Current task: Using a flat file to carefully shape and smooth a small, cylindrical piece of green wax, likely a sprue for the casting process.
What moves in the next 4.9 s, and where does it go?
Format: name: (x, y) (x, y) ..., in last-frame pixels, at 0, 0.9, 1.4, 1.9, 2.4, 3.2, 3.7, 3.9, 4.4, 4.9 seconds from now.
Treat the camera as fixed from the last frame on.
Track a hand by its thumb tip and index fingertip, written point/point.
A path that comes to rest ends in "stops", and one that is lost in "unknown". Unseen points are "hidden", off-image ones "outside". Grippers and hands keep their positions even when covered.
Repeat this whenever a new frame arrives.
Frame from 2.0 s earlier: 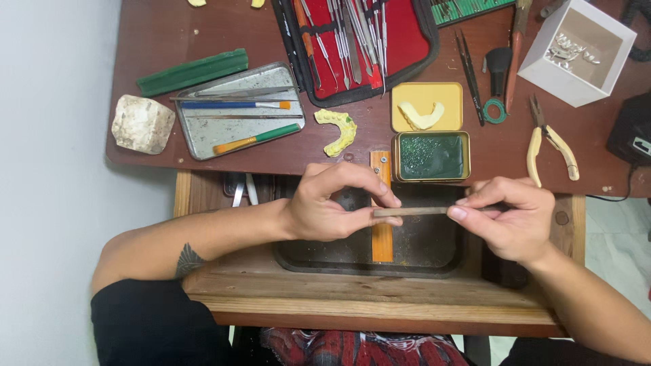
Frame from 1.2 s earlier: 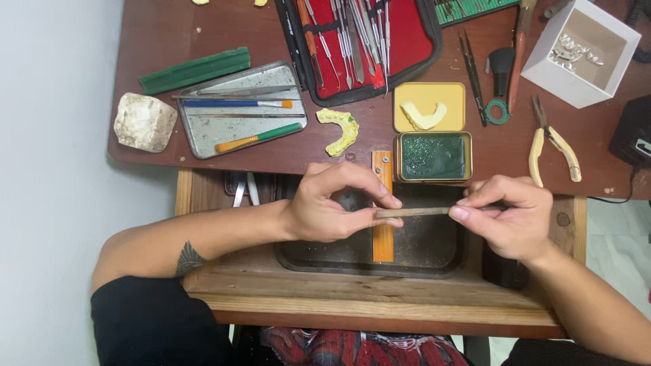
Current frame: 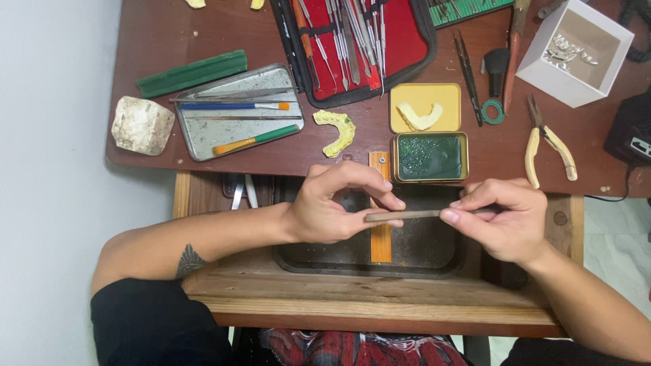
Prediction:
flat metal file: (430, 213) (475, 193) (467, 198) (460, 203) (449, 205) (437, 208) (443, 206) (451, 208) (475, 204) (459, 210)
left hand: (398, 227)/(386, 188) (394, 209)/(392, 203) (393, 210)/(386, 198) (390, 208)/(380, 186) (394, 211)/(385, 200) (400, 218)/(394, 176) (398, 214)/(390, 175) (392, 211)/(382, 174) (396, 217)/(385, 175) (395, 216)/(385, 176)
right hand: (444, 211)/(459, 214) (487, 194)/(500, 197) (481, 197)/(495, 198) (475, 201)/(489, 203) (463, 202)/(478, 204) (452, 207)/(466, 205) (458, 203)/(472, 205) (467, 207)/(482, 210) (491, 203)/(507, 209) (476, 206)/(492, 213)

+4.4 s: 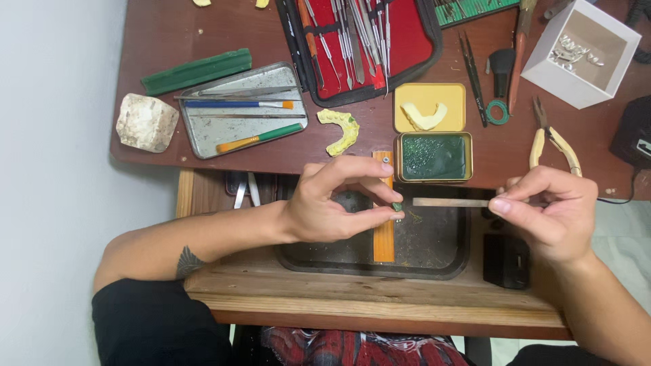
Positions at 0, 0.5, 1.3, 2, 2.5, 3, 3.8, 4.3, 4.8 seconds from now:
flat metal file: (477, 203) (462, 210) (447, 210) (464, 203) (455, 201) (468, 200) (450, 191) (439, 189) (431, 190)
small green wax piece: (397, 206) (395, 206) (395, 198) (396, 191) (394, 192) (392, 193) hidden hidden hidden
left hand: (398, 216)/(387, 174) (398, 215)/(388, 175) (399, 220)/(385, 181) (396, 199)/(392, 189) (395, 210)/(390, 196) (391, 209)/(383, 195) (391, 201)/(384, 189) (388, 193)/(391, 169) (391, 194)/(397, 160)
right hand: (493, 203)/(510, 209) (478, 206)/(495, 213) (463, 210)/(477, 213) (480, 202)/(495, 206) (469, 201)/(484, 203) (482, 200)/(500, 206) (467, 188)/(484, 194) (457, 187)/(474, 189) (447, 189)/(463, 191)

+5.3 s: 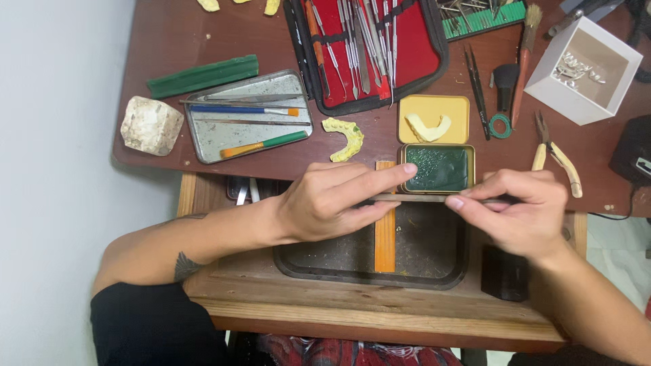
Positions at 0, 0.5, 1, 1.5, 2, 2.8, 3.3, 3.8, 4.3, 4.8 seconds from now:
flat metal file: (435, 198) (464, 199) (455, 203) (450, 205) (438, 211) (458, 212) (436, 210) (481, 204) (473, 201) (468, 205)
left hand: (397, 198)/(406, 170) (391, 203)/(399, 177) (391, 209)/(400, 181) (395, 213)/(399, 191) (403, 218)/(406, 197) (394, 218)/(394, 192) (397, 211)/(397, 183) (399, 215)/(397, 187) (396, 220)/(392, 203) (394, 214)/(390, 166)
right hand: (451, 198)/(464, 198) (479, 195)/(497, 202) (469, 201)/(484, 207) (464, 203)/(477, 205) (449, 211)/(464, 211) (473, 208)/(487, 209) (453, 210)/(470, 211) (498, 201)/(515, 204) (491, 199)/(506, 201) (486, 204)/(502, 209)

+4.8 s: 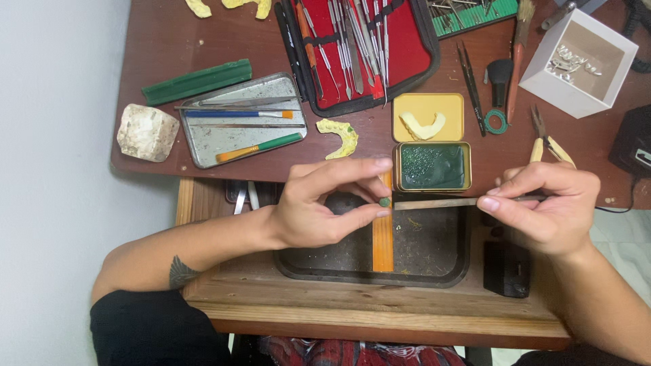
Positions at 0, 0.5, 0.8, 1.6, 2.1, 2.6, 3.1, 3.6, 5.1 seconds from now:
flat metal file: (464, 202) (452, 205) (448, 205) (450, 203) (429, 209) (468, 196) (439, 206) (466, 199) (451, 208)
left hand: (388, 213)/(382, 166) (392, 208)/(383, 153) (395, 209)/(387, 158) (392, 206)/(386, 159) (396, 211)/(395, 168) (392, 206)/(390, 161) (395, 209)/(395, 168) (391, 219)/(381, 178) (388, 229)/(356, 204)
right hand: (482, 201)/(498, 205) (467, 203)/(485, 207) (465, 202)/(483, 204) (468, 200)/(486, 204) (444, 210)/(461, 210) (486, 192)/(505, 198) (452, 204)/(471, 207) (481, 196)/(499, 202) (465, 205)/(480, 207)

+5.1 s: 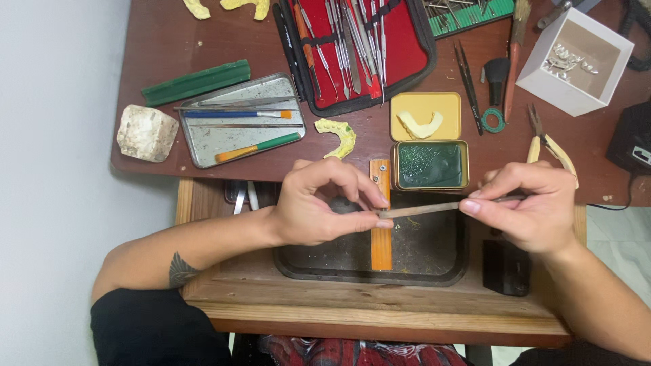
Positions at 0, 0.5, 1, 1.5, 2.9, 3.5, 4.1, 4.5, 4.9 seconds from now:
flat metal file: (449, 206) (441, 206) (460, 198) (451, 205) (422, 213) (433, 209) (458, 205) (455, 202) (451, 205)
right hand: (463, 202)/(477, 205) (456, 204)/(474, 208) (476, 197)/(493, 201) (466, 203)/(482, 203) (439, 214)/(457, 210) (448, 207)/(462, 208) (471, 203)/(486, 205) (469, 199)/(484, 200) (465, 200)/(481, 201)

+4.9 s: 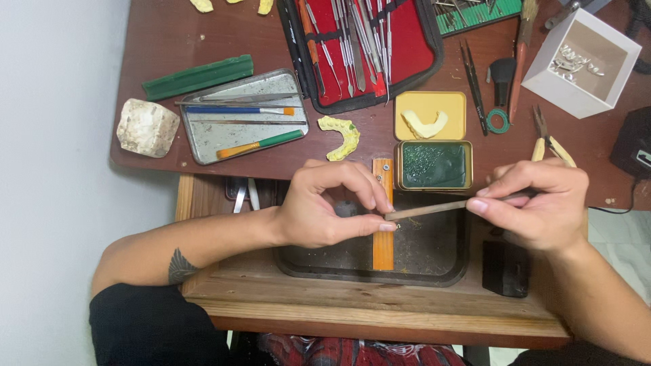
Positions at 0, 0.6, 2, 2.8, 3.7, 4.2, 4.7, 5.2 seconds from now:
flat metal file: (455, 205) (443, 211) (446, 207) (445, 209) (449, 209) (448, 208) (471, 188) (457, 200)
right hand: (469, 201)/(485, 202) (457, 207)/(473, 205) (458, 204)/(474, 203) (458, 206)/(473, 203) (460, 205)/(474, 204) (459, 204)/(477, 205) (482, 186)/(502, 191) (472, 199)/(487, 199)

